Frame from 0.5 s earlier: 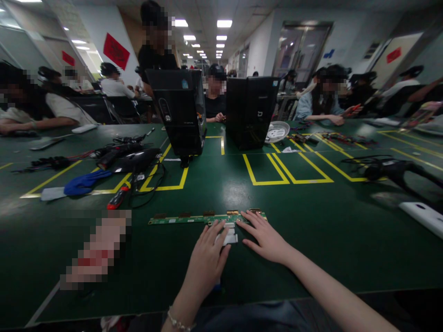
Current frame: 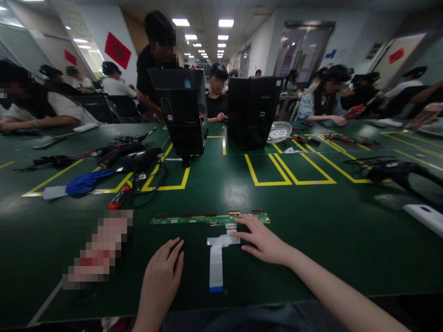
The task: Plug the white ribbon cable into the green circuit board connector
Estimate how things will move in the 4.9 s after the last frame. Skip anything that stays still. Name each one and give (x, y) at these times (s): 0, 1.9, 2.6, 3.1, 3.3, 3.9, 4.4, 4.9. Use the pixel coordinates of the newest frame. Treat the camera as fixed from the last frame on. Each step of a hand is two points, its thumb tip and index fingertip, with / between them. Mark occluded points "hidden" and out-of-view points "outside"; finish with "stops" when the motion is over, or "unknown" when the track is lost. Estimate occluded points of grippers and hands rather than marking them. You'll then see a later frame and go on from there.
long green circuit board: (210, 219) (367, 204) (376, 203) stops
white ribbon cable: (217, 255) (349, 205) (357, 205) (359, 208) (357, 208) (275, 232) (201, 269) (201, 269)
right hand: (243, 248)/(231, 233) (370, 222)/(376, 218) (378, 219)/(384, 216) (378, 220)/(388, 215) (372, 223)/(374, 218) (286, 242)/(280, 228) (213, 288)/(205, 261) (277, 231)/(274, 215)

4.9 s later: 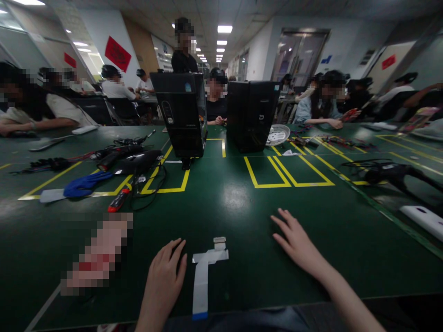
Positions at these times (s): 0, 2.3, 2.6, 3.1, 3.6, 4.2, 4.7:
long green circuit board: (375, 206) hidden (244, 215) (209, 224) stops
white ribbon cable: (202, 272) (202, 272) (202, 272) (202, 272) (202, 272) (208, 255) (215, 248)
left hand: (185, 255)/(185, 241) (185, 255)/(185, 241) (185, 255)/(185, 241) (185, 255)/(185, 241) (188, 256)/(190, 242) (233, 269)/(233, 248) (244, 262)/(240, 242)

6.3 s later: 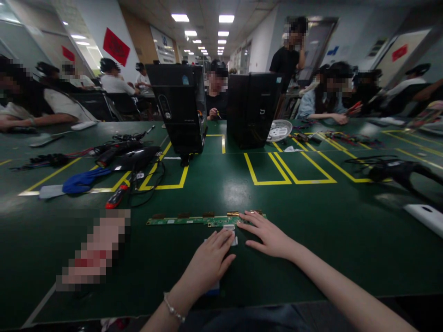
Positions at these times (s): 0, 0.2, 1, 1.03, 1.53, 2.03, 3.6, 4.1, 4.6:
long green circuit board: (206, 219) (206, 219) (206, 219) (206, 219) (207, 220) (214, 220) (375, 203) stops
white ribbon cable: (215, 245) (213, 245) (213, 257) (213, 257) (213, 256) (218, 255) (357, 206) hidden hidden
left hand: (233, 256)/(236, 236) (234, 256)/(237, 236) (176, 255)/(177, 240) (174, 256)/(176, 241) (176, 251)/(178, 238) stops

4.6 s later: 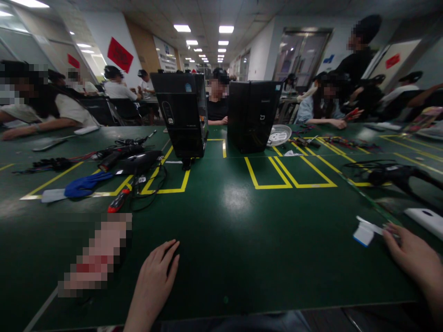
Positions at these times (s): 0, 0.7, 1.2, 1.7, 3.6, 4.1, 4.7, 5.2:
long green circuit board: (377, 206) (377, 206) (377, 206) (377, 206) (328, 218) (245, 207) (209, 221) (209, 221)
white ribbon cable: hidden (241, 235) (210, 263) stops

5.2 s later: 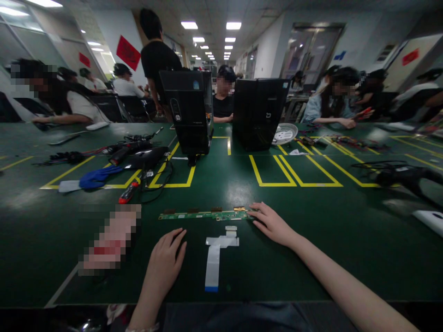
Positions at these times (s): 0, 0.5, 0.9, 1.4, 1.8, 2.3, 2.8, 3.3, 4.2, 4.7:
long green circuit board: (213, 215) (214, 214) (214, 214) (214, 214) (214, 214) (214, 214) (214, 214) (214, 214) (215, 214) (236, 214)
white ribbon cable: (214, 255) (220, 248) (218, 242) (219, 237) (219, 237) (219, 237) (221, 245) (222, 247) (221, 247) (237, 246)
left hand: (184, 243)/(185, 231) (217, 250)/(222, 237) (240, 252)/(243, 238) (244, 249)/(244, 232) (245, 248)/(243, 232) (241, 246)/(243, 230) (239, 246)/(244, 231) (219, 235)/(223, 222) (188, 244)/(190, 231) (188, 244)/(189, 231)
right hand: (254, 221)/(246, 213) (250, 232)/(242, 218) (250, 233)/(242, 219) (250, 233)/(242, 219) (250, 233)/(242, 219) (251, 235)/(241, 220) (251, 235)/(242, 219) (250, 234)/(241, 219) (243, 244)/(233, 227) (261, 254)/(250, 228)

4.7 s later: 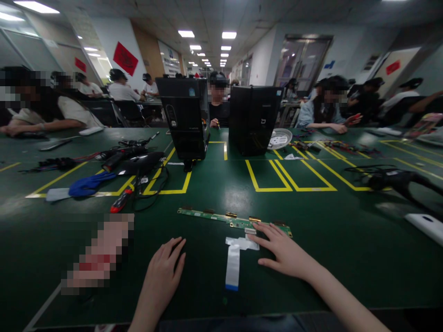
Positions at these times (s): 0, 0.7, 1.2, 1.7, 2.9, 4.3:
long green circuit board: (233, 221) hidden hidden (372, 214) stops
white ribbon cable: (234, 255) hidden hidden (353, 216) (334, 238) (223, 257)

